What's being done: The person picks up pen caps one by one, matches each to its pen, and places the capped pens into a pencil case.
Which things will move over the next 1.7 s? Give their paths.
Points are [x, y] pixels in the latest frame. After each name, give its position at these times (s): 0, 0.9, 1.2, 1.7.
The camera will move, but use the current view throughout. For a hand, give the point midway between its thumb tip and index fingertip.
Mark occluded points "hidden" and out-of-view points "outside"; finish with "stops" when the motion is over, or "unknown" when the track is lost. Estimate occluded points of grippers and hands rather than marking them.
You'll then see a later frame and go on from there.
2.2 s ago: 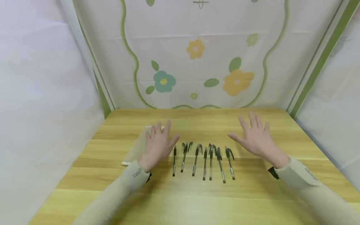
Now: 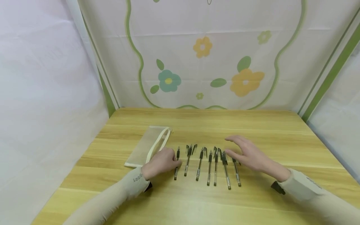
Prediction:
black gel pen: [177, 163] [174, 160] [175, 156] [175, 154]
left hand: [175, 166] [174, 163] [176, 158] [176, 155]
right hand: [226, 146] [201, 146] [199, 144] [197, 146]

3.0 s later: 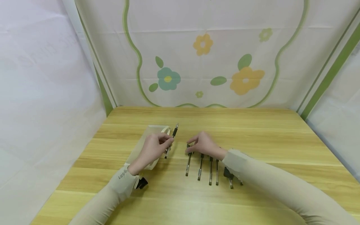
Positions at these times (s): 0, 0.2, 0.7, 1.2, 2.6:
black gel pen: [172, 141] [172, 141] [172, 142] [173, 141] [185, 148]
clear pen cap with black clip: [188, 148] [188, 147] [189, 145] [195, 132] [202, 131]
left hand: [174, 141] [174, 141] [174, 142] [175, 141] [186, 149]
right hand: [186, 148] [185, 149] [186, 146] [193, 133] [205, 126]

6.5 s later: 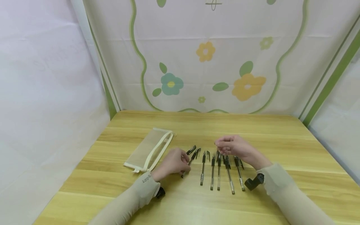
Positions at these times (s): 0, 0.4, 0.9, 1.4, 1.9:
black gel pen: [190, 163] [188, 162] [187, 159] [187, 156] [187, 151]
left hand: [190, 167] [187, 166] [187, 163] [186, 159] [185, 154]

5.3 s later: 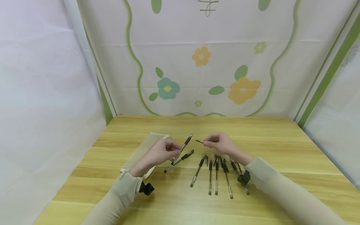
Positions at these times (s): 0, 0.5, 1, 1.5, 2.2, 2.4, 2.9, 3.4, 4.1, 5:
black gel pen: [182, 149] [184, 149] [186, 148] [189, 149] [193, 151] [192, 152] [193, 153] [192, 149] stops
clear pen cap with black clip: [201, 142] [216, 136] [216, 138] [216, 140] [214, 139] [213, 139] [211, 142] [208, 144] stops
left hand: [181, 152] [182, 152] [183, 152] [186, 154] [189, 157] [189, 157] [190, 158] [188, 151] [185, 149] [186, 147]
right hand: [204, 144] [220, 137] [221, 138] [220, 138] [219, 137] [219, 136] [216, 140] [214, 143] stops

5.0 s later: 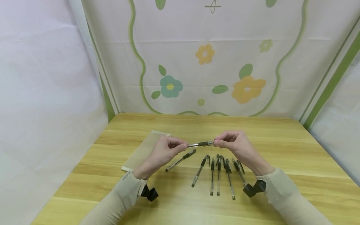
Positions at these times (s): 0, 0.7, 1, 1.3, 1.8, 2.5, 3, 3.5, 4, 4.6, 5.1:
black gel pen: [195, 146] [197, 152] [194, 154] [192, 158] stops
clear pen cap with black clip: [210, 143] [207, 143] [204, 146] [202, 149] [201, 151] [204, 153] stops
left hand: [188, 147] [187, 163] [183, 166] [182, 171] [180, 172] [187, 166] [195, 168] [199, 170] [202, 172] [201, 178] [197, 178]
right hand: [216, 143] [211, 141] [207, 145] [206, 148] [205, 149] [216, 145] [224, 147] [224, 150] [223, 152] stops

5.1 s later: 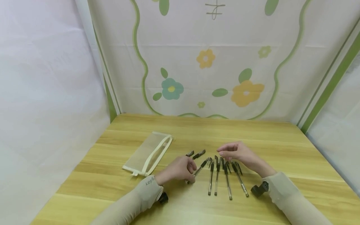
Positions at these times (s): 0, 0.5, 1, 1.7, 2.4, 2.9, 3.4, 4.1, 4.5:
black gel pen: [198, 171] [197, 169] [192, 164] [190, 151] [190, 147] [190, 147] [190, 148] [192, 147] [192, 145]
clear pen cap with black clip: [210, 161] [210, 161] [210, 161] [210, 161] [211, 161] [209, 162] [208, 159] [215, 146] [230, 141]
left hand: [195, 178] [192, 175] [190, 168] [186, 156] [186, 153] stops
right hand: [221, 154] [221, 153] [223, 152] [217, 157] [210, 160] [211, 162] [211, 158] [218, 146] [234, 142]

